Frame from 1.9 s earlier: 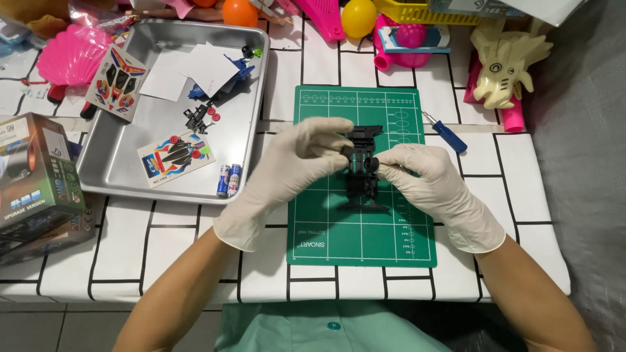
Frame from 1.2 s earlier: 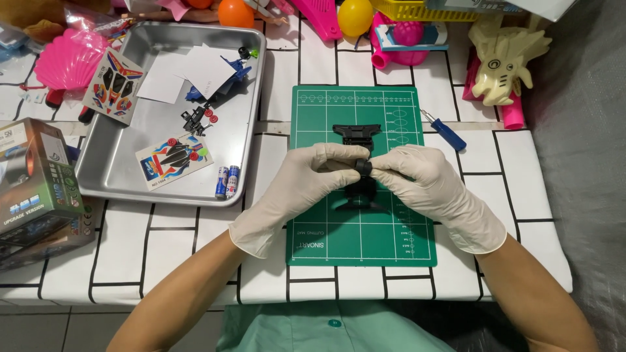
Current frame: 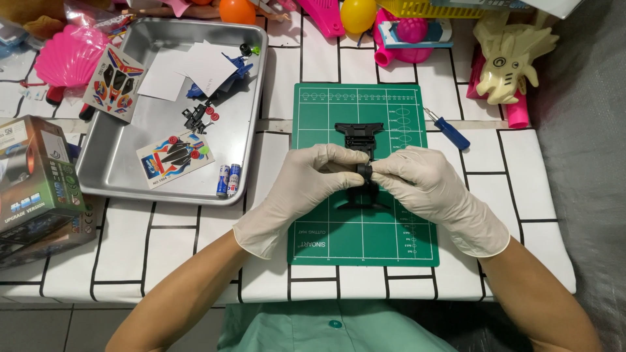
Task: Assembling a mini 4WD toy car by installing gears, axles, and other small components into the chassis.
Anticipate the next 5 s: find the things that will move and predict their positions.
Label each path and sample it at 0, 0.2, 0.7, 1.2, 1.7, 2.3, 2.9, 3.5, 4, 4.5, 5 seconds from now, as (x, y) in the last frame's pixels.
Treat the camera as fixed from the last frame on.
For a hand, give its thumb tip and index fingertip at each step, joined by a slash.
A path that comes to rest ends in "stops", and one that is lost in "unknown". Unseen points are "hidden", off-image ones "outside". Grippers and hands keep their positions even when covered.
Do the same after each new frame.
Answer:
left hand: (368, 183)/(365, 155) (367, 182)/(365, 155) (368, 184)/(365, 156) (366, 183)/(365, 155) (367, 184)/(364, 154) (366, 189)/(362, 158) (369, 190)/(364, 158) (368, 194)/(364, 163) (367, 183)/(364, 155) (363, 188)/(359, 169) (363, 188)/(358, 171)

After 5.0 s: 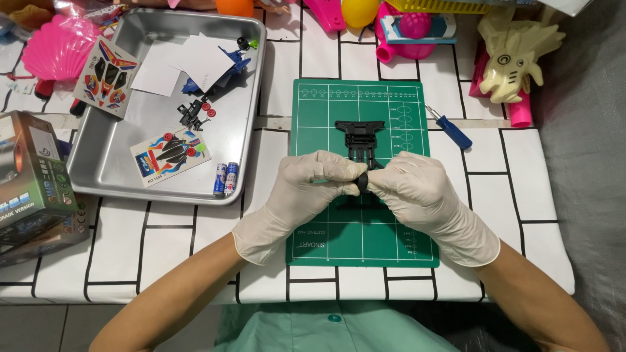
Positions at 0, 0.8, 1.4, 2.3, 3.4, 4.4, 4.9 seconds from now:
black wheel with axle: (362, 182) (362, 181) (367, 155) (364, 163) (359, 158) (406, 134) (407, 133)
left hand: (363, 189)/(358, 172) (364, 189)/(359, 170) (367, 165)/(368, 135) (363, 170)/(362, 143) (359, 164)/(357, 139) (313, 126)/(312, 109) (166, 118)/(175, 106)
right hand: (368, 174)/(361, 179) (366, 175)/(360, 182) (375, 165)/(374, 159) (380, 168)/(371, 165) (381, 156)/(379, 149) (409, 128)/(412, 118) (451, 107)/(450, 80)

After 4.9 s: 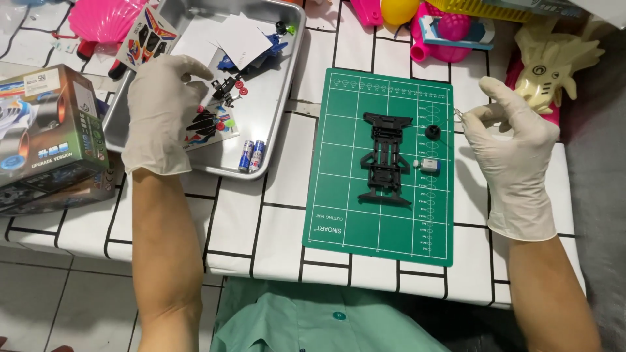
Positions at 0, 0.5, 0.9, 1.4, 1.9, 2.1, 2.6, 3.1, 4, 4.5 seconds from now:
blue car body shell: (260, 54) (260, 54) (260, 54) (260, 54) (260, 54) (260, 54) (272, 43) (269, 43) (268, 49) (265, 49)
white paper sheet: (244, 40) (244, 40) (244, 40) (250, 23) (254, 28) (250, 30) hidden hidden hidden hidden
left hand: (201, 89)/(212, 79) (218, 78)/(214, 66) (240, 89)/(234, 81) (237, 71)/(238, 43) (246, 56)/(244, 52) (253, 60)/(240, 51) (257, 43)/(276, 48) (234, 25)/(253, 11) (258, 47)/(267, 51) (254, 50)/(259, 28)
right hand: (484, 109)/(488, 80) (482, 106)/(483, 82) (480, 106)/(481, 85) (477, 107)/(483, 83) (478, 107)/(482, 88) (475, 107)/(480, 89) (476, 110)/(481, 92) (475, 112)/(476, 95) (465, 114)/(469, 97) (464, 113)/(468, 99)

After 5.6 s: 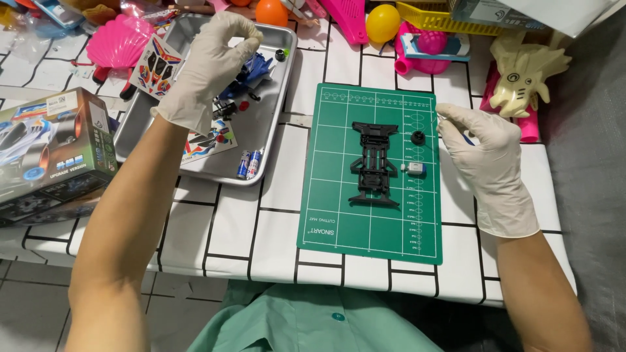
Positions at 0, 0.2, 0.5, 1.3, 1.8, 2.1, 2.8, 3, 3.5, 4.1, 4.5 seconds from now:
black wheel hub: hidden hidden hidden hidden hidden hidden (368, 151) (368, 157) (368, 163) stops
thin metal axle: hidden (272, 70) (343, 110) (428, 128) (429, 128) (416, 137) (391, 155) (377, 161) (374, 167) (375, 171) (375, 172)
left hand: (257, 39)/(253, 38) (275, 45)/(272, 36) (340, 92)/(338, 82) (323, 82)/(327, 64) (238, 74)/(238, 64) (238, 74)/(246, 66) (371, 165)/(374, 134) (370, 164)/(375, 142) (372, 172)/(375, 147) stops
right hand: (440, 119)/(441, 105) (437, 120)/(436, 107) (417, 135)/(420, 117) (436, 125)/(433, 119) (440, 126)/(434, 121) (439, 126)/(436, 120) (399, 150)/(394, 148) (388, 161)/(383, 160) (384, 165)/(378, 166) (383, 171)/(375, 175) (381, 174)/(373, 175)

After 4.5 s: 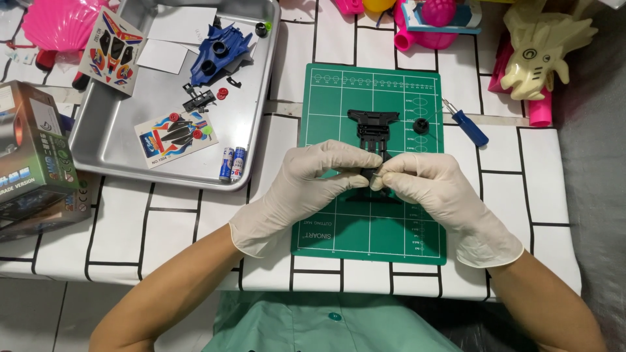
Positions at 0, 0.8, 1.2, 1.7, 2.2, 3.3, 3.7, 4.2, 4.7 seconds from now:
left hand: (372, 179)/(377, 155) (372, 185)/(372, 158) (375, 187)/(378, 163) (369, 188)/(369, 159) (372, 190)/(371, 158) (374, 195)/(371, 162) (375, 189)/(374, 162) (380, 188)/(386, 166) (373, 190)/(371, 162)
right hand: (383, 178)/(374, 180) (386, 172)/(370, 173) (381, 179)/(372, 175) (384, 175)/(373, 178) (382, 175)/(368, 176) (374, 179)/(365, 179) (374, 178)/(372, 184) (379, 184)/(380, 199) (380, 174)/(366, 170)

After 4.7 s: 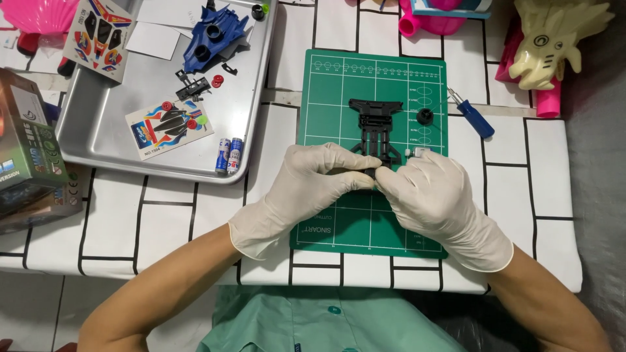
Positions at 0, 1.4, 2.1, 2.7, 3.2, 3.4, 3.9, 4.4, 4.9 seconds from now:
black wheel hub: (370, 172) (371, 172) (392, 155) (389, 159) (393, 155) (393, 156) (392, 159) (386, 162) (384, 167)
black rubber tire: hidden hidden hidden (301, 70) (378, 151) (376, 151) (382, 155) (381, 161) (379, 167)
left hand: (376, 184)/(374, 155) (373, 186)/(373, 158) (191, 61)/(201, 48) (296, 75)/(299, 76) (384, 157)/(391, 132) (384, 156)/(384, 128) (384, 166)/(387, 135) (384, 173)/(389, 140) (381, 177)/(385, 146)
right hand: (383, 167)/(368, 163) (374, 174)/(375, 173) (395, 158)/(400, 156) (397, 158)/(397, 157) (398, 153)/(393, 150) (398, 153)/(394, 152) (396, 157)/(391, 156) (391, 159)/(384, 161) (388, 164)/(381, 169)

